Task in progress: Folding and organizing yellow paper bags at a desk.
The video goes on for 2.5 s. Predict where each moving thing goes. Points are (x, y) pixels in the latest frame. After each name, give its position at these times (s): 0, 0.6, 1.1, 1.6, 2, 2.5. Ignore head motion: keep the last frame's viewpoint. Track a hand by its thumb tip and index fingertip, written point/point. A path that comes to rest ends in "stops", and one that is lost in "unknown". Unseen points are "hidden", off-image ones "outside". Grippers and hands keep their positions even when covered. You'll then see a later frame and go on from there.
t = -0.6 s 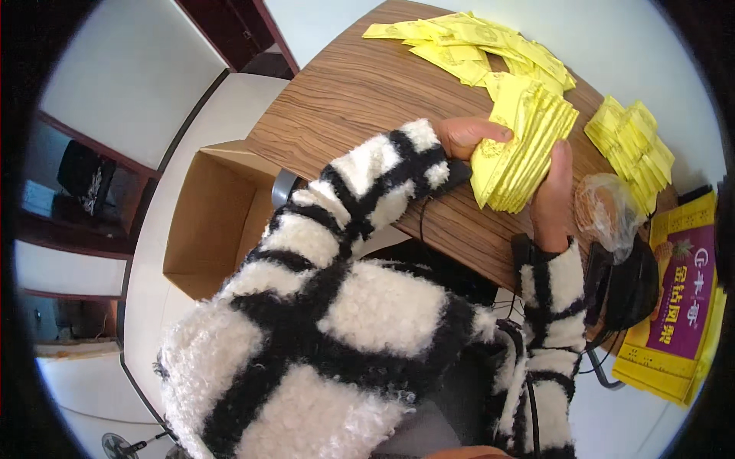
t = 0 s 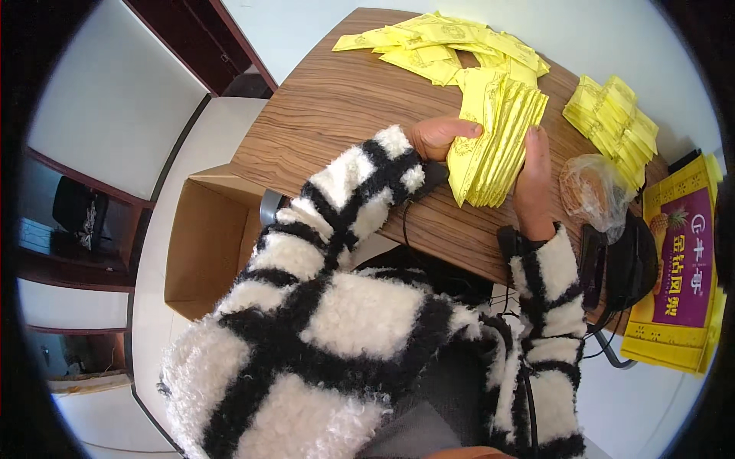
stack of folded yellow paper bags: (495, 139) (507, 136) (523, 124) stops
left hand: (481, 127)/(507, 128) (491, 126)/(515, 126) (494, 102)/(524, 106) (497, 107)/(524, 111) stops
right hand: (532, 130)/(517, 127) (542, 128)/(529, 122) (568, 125)/(551, 108) (556, 126)/(550, 109) (546, 128)/(545, 109) (543, 131)/(549, 110)

